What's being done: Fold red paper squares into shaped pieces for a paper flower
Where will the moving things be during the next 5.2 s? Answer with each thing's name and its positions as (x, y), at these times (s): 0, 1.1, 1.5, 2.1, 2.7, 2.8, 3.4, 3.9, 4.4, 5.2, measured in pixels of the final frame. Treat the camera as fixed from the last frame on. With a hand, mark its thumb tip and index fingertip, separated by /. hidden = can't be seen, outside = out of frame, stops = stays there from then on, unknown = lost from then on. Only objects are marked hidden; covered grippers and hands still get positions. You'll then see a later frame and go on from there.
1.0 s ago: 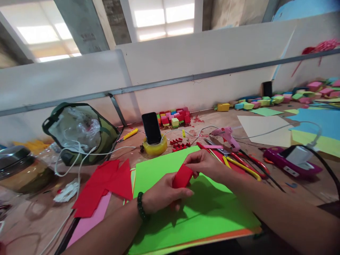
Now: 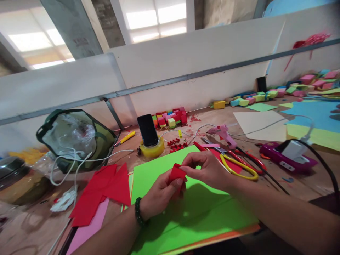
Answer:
folded red paper: (178, 178) (172, 175) (172, 175) (172, 176) (174, 175) (174, 175) (174, 176) (170, 176) (173, 176) (174, 170)
left hand: (186, 178)/(184, 185) (180, 174)/(181, 182) (183, 176)/(181, 181) (184, 178)/(181, 181) (186, 182)/(180, 186) (186, 181)/(181, 184) (187, 180)/(181, 184) (183, 178)/(180, 181) (184, 179)/(181, 182) (181, 178)/(176, 184)
right hand: (179, 168)/(184, 172) (179, 172)/(183, 168) (178, 170)/(180, 169) (179, 170)/(177, 173) (180, 170)/(182, 173) (180, 168)/(183, 173) (179, 166)/(184, 170) (177, 167)/(179, 172) (177, 167)/(182, 174) (180, 157)/(186, 164)

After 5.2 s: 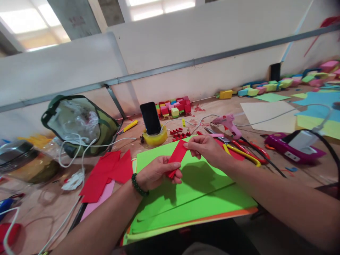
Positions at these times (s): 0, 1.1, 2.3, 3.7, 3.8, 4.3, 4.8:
folded red paper: (177, 157) (177, 167) (179, 171) (180, 175) (180, 174) (179, 167) (176, 168)
left hand: (185, 163)/(179, 169) (181, 163)/(177, 159) (179, 157)/(183, 161) (183, 159)/(180, 169) (183, 158)/(180, 168) (178, 156)/(181, 160) (178, 153)/(176, 162)
right hand: (184, 145)/(190, 151) (183, 162)/(186, 166) (182, 149)/(186, 155) (177, 157)/(182, 158) (177, 158)/(182, 157) (182, 152)/(186, 154) (176, 155)/(181, 157)

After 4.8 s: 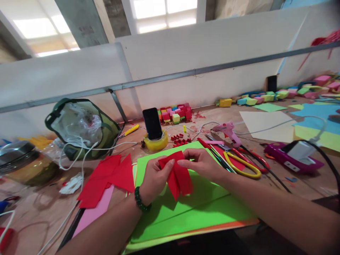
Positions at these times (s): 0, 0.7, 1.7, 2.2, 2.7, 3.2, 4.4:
folded red paper: (177, 174) (184, 180) (180, 167) (179, 167) (180, 172) (180, 176) (181, 171)
left hand: (179, 159)/(177, 168) (177, 164)/(171, 170) (172, 155)/(169, 161) (169, 157)/(167, 164) (167, 169)/(167, 168) (165, 171)/(168, 171) (166, 171)/(170, 170)
right hand: (177, 161)/(182, 163) (177, 168)/(185, 171) (181, 153)/(185, 158) (183, 153)/(187, 157) (184, 163)/(191, 164) (178, 167)/(180, 164) (190, 163)/(196, 164)

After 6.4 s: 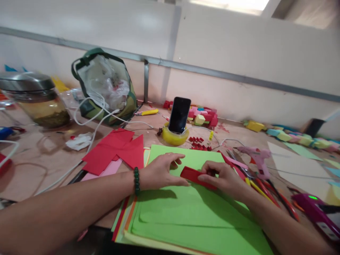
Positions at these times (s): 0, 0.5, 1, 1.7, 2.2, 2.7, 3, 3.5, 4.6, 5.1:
folded red paper: (198, 177) (190, 170) (188, 168) (182, 163) (182, 176) (182, 179) (182, 178) (183, 179) (173, 169) (175, 171)
left hand: (189, 186)/(185, 157) (185, 165)/(186, 163) (189, 167)/(185, 163) (188, 181)/(182, 143) (191, 172)/(192, 168) (194, 173)/(190, 172) (192, 173)/(188, 172) (192, 173)/(190, 173) (180, 168)/(179, 155) (178, 180)/(171, 166)
right hand: (197, 175)/(204, 179) (185, 166)/(187, 167) (188, 165)/(187, 165) (185, 165)/(186, 169) (190, 161)/(191, 166) (190, 163)/(191, 170) (191, 164)/(191, 170) (190, 164)/(188, 170) (184, 170)/(181, 158) (186, 171)/(189, 171)

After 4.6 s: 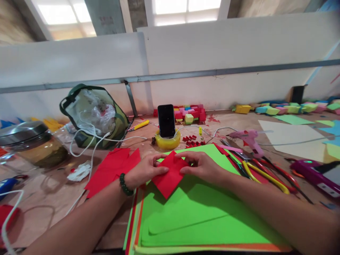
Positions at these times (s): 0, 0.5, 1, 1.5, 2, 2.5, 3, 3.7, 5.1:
folded red paper: (170, 174) (174, 174) (175, 173) (174, 170) (174, 170) (173, 169) (173, 169) (175, 168) (172, 169)
left hand: (174, 170)/(174, 158) (178, 182)/(169, 171) (179, 188)/(168, 177) (176, 187)/(169, 171) (173, 179)/(161, 182) (170, 178)/(166, 175) (170, 177)/(168, 172) (171, 182)/(184, 181) (163, 209)/(171, 190)
right hand: (179, 171)/(175, 161) (183, 171)/(187, 171) (184, 170)/(188, 173) (183, 169)/(190, 171) (184, 170)/(189, 171) (185, 170)/(189, 172) (182, 169)/(188, 170) (183, 168)/(185, 158) (190, 169)/(186, 157)

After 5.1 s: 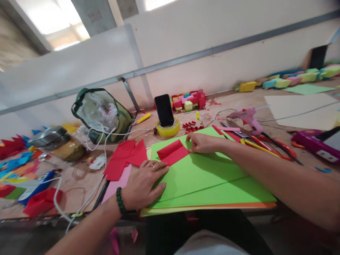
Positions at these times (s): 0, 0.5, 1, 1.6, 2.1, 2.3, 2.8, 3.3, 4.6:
folded red paper: (173, 153) (174, 157) (175, 148) (177, 154) (180, 151) (180, 154) (177, 154) (176, 156) (174, 160)
left hand: (166, 184)/(172, 169) (168, 160)/(164, 153) (175, 148)/(174, 145) (178, 144)/(185, 150) (184, 149)/(184, 152) (185, 151)/(184, 154) (183, 152)/(180, 154) (176, 143)/(184, 154) (176, 141)/(178, 151)
right hand: (189, 152)/(186, 142) (181, 155)/(182, 143) (180, 143)/(183, 145) (181, 146)/(182, 146) (181, 142)/(182, 144) (183, 141)/(182, 143) (184, 136)/(185, 144) (179, 142)/(179, 144) (178, 142)/(183, 148)

